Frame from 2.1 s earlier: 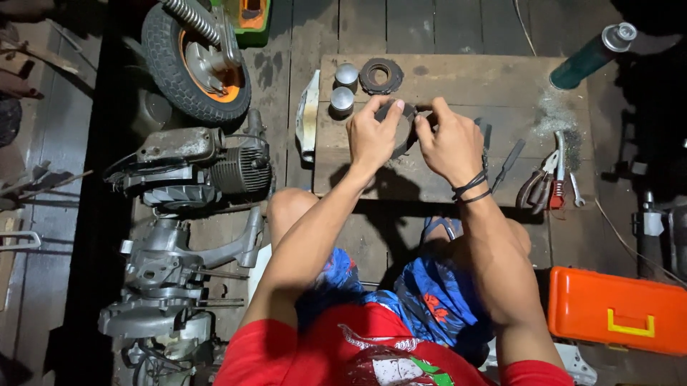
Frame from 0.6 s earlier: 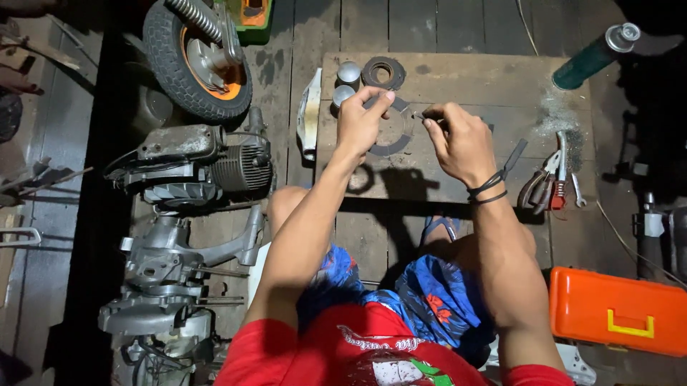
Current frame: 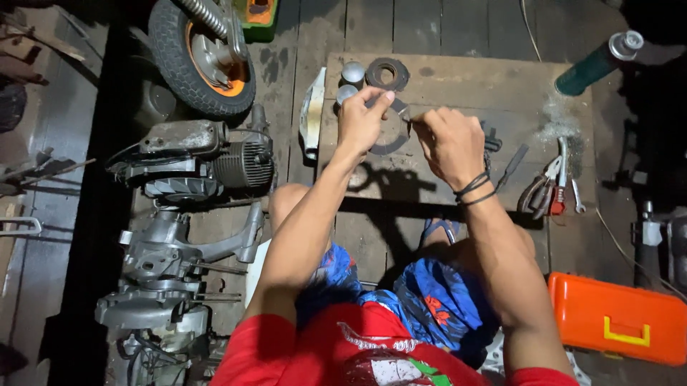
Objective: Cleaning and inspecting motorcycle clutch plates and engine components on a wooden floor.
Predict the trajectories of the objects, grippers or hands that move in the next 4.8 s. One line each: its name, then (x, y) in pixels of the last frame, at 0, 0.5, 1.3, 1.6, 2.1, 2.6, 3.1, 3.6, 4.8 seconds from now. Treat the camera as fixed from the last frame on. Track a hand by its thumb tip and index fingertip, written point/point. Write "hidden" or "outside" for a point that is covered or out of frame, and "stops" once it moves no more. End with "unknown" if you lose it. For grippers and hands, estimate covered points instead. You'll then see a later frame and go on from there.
dark-handled scraping knife: (421, 125) (419, 125) (452, 129) (455, 127) (451, 130) (445, 131) (451, 127) (451, 129) (456, 125)

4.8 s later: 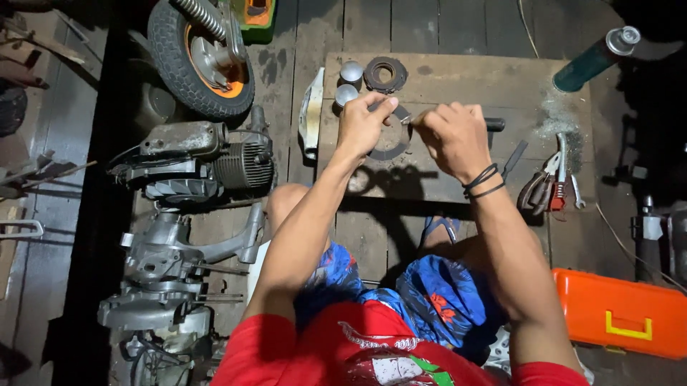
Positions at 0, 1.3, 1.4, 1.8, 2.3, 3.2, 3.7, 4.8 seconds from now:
thin ring-shaped clutch plate: (385, 130) (387, 130) (387, 129) (387, 128) (389, 131) (386, 128) (394, 120) (394, 117)
dark-handled scraping knife: (456, 123) (465, 131) (464, 134) (467, 133) (469, 129) (464, 139) (453, 115) (443, 137)
left hand: (394, 103)/(396, 105) (393, 100)/(396, 104) (393, 99)/(396, 102) (391, 97)/(395, 102) (397, 103)/(399, 106) (392, 101)/(394, 104) (398, 92)/(398, 93) (391, 84)/(397, 84)
right hand: (424, 129)/(424, 125) (427, 132)/(430, 131) (428, 139)/(433, 140) (430, 134)/(436, 137) (433, 126)/(434, 130) (428, 139)/(429, 142) (424, 117)/(436, 105) (424, 109)/(423, 114)

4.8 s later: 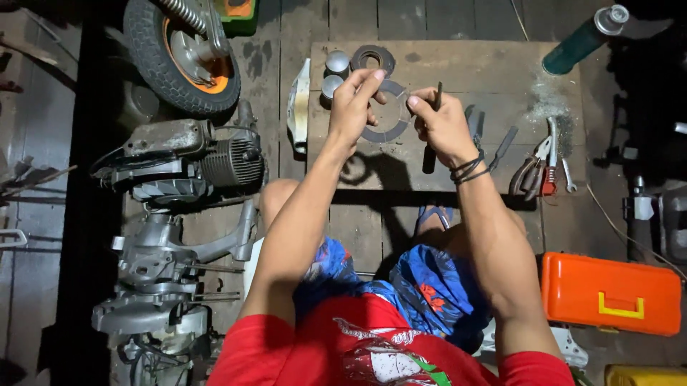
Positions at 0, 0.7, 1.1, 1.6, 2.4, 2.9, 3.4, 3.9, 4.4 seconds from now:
thin ring-shaped clutch plate: (383, 110) (386, 103) (378, 106) (376, 96) (389, 97) (383, 106) (383, 105) (387, 105) (368, 101)
dark-handled scraping knife: (434, 129) (431, 137) (421, 137) (443, 122) (430, 142) (425, 141) (419, 143) (419, 148) (434, 127)
left hand: (378, 76)/(385, 76) (372, 85)/(376, 85) (371, 92)/(371, 87) (363, 78)/(367, 74) (381, 77)/(385, 73) (390, 87)/(383, 79) (388, 86)/(383, 79) (389, 90)/(386, 85) (366, 78)/(360, 75)
right hand: (413, 101)/(412, 106) (417, 107)/(414, 108) (411, 108)/(408, 108) (447, 85)/(430, 87) (425, 102)/(418, 86) (415, 108)/(404, 99) (409, 106)/(401, 94) (412, 101)/(402, 95) (429, 105)/(424, 105)

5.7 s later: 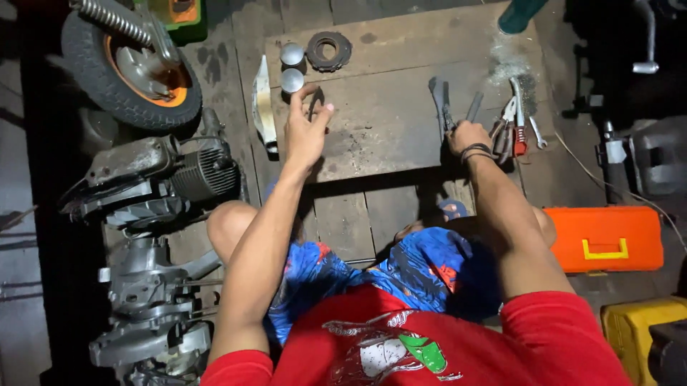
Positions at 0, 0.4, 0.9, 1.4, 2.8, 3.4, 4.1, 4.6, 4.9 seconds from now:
thin ring-shaped clutch plate: (316, 105) (318, 106) (313, 107) (298, 111) (268, 109) (280, 105) (283, 103) (290, 103) (295, 101)
black cleaning brush: (437, 102) (437, 102) (438, 109) (359, 149) (302, 163) (313, 137) (358, 131) (355, 148) (360, 145)
left hand: (328, 109)/(314, 90) (331, 112)/(319, 92) (329, 115)/(314, 95) (301, 116)/(298, 102) (286, 114)/(262, 95) (296, 109)/(279, 92) (300, 110)/(280, 91) (306, 110)/(287, 91) (312, 109)/(291, 88)
right hand: (450, 133)/(460, 133) (457, 135)/(472, 141) (445, 139)/(456, 140) (406, 159)/(405, 152) (340, 173)/(346, 167) (346, 154)/(353, 148) (391, 153)/(400, 151) (386, 165)/(395, 157) (393, 165)/(398, 155)

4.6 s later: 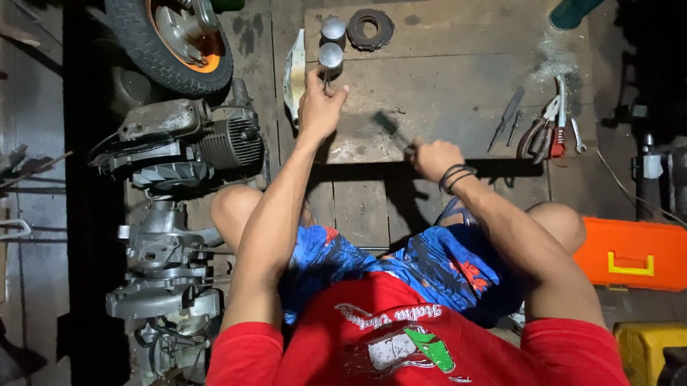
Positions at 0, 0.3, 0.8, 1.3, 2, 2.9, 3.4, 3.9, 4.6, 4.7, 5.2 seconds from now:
thin ring-shaped clutch plate: (326, 81) (331, 81) (332, 83) (339, 83) (348, 88) (348, 86) (339, 81) (337, 78) (321, 73) stops
black cleaning brush: (395, 133) (400, 129) (425, 120) (436, 121) (413, 146) (441, 131) (453, 114) (401, 131) (417, 114) (430, 108) (431, 103)
left hand: (342, 90)/(324, 69) (348, 90)/(329, 67) (350, 92)/(331, 69) (355, 95)/(339, 72) (362, 99)/(348, 78) (362, 96)/(346, 74) (355, 90)/(337, 69) (351, 90)/(333, 66) (339, 81)/(321, 60) (335, 77)/(317, 59) (334, 80)/(315, 59)
right hand: (414, 156)/(423, 149) (422, 157)/(427, 147) (440, 149)/(449, 140) (456, 149)/(462, 142) (438, 174)/(443, 164) (476, 151)/(476, 149) (476, 133)/(475, 136) (422, 153)/(426, 149) (436, 140)/(441, 131) (437, 137)/(452, 131) (450, 121)/(455, 127)

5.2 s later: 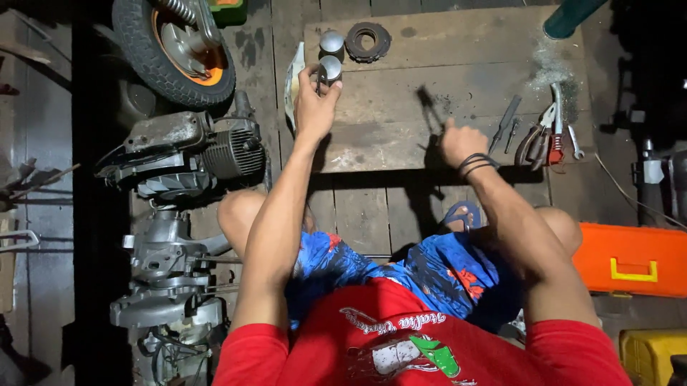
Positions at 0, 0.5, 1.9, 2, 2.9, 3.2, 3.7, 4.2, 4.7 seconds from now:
thin ring-shaped clutch plate: (320, 80) (314, 79) (351, 68) (350, 68) (356, 73) (355, 72) (362, 78) (363, 76) (369, 77)
black cleaning brush: (432, 109) (383, 115) (419, 105) (447, 99) (466, 86) (401, 121) (395, 129) (433, 112) (462, 112)
left hand: (336, 87)/(318, 68) (332, 86)/(311, 62) (370, 74)/(348, 54) (369, 73)/(348, 53) (377, 78)/(355, 57) (376, 79)/(355, 57) (380, 84)/(359, 62) (381, 81)/(363, 60) (384, 84)/(366, 62)
right hand: (450, 127)/(455, 132) (408, 140)/(409, 136) (430, 135)/(438, 131) (449, 126)/(459, 123) (466, 122)/(475, 115) (420, 147)/(427, 141) (418, 158)/(422, 145) (446, 146)/(454, 141) (469, 146)/(477, 137)

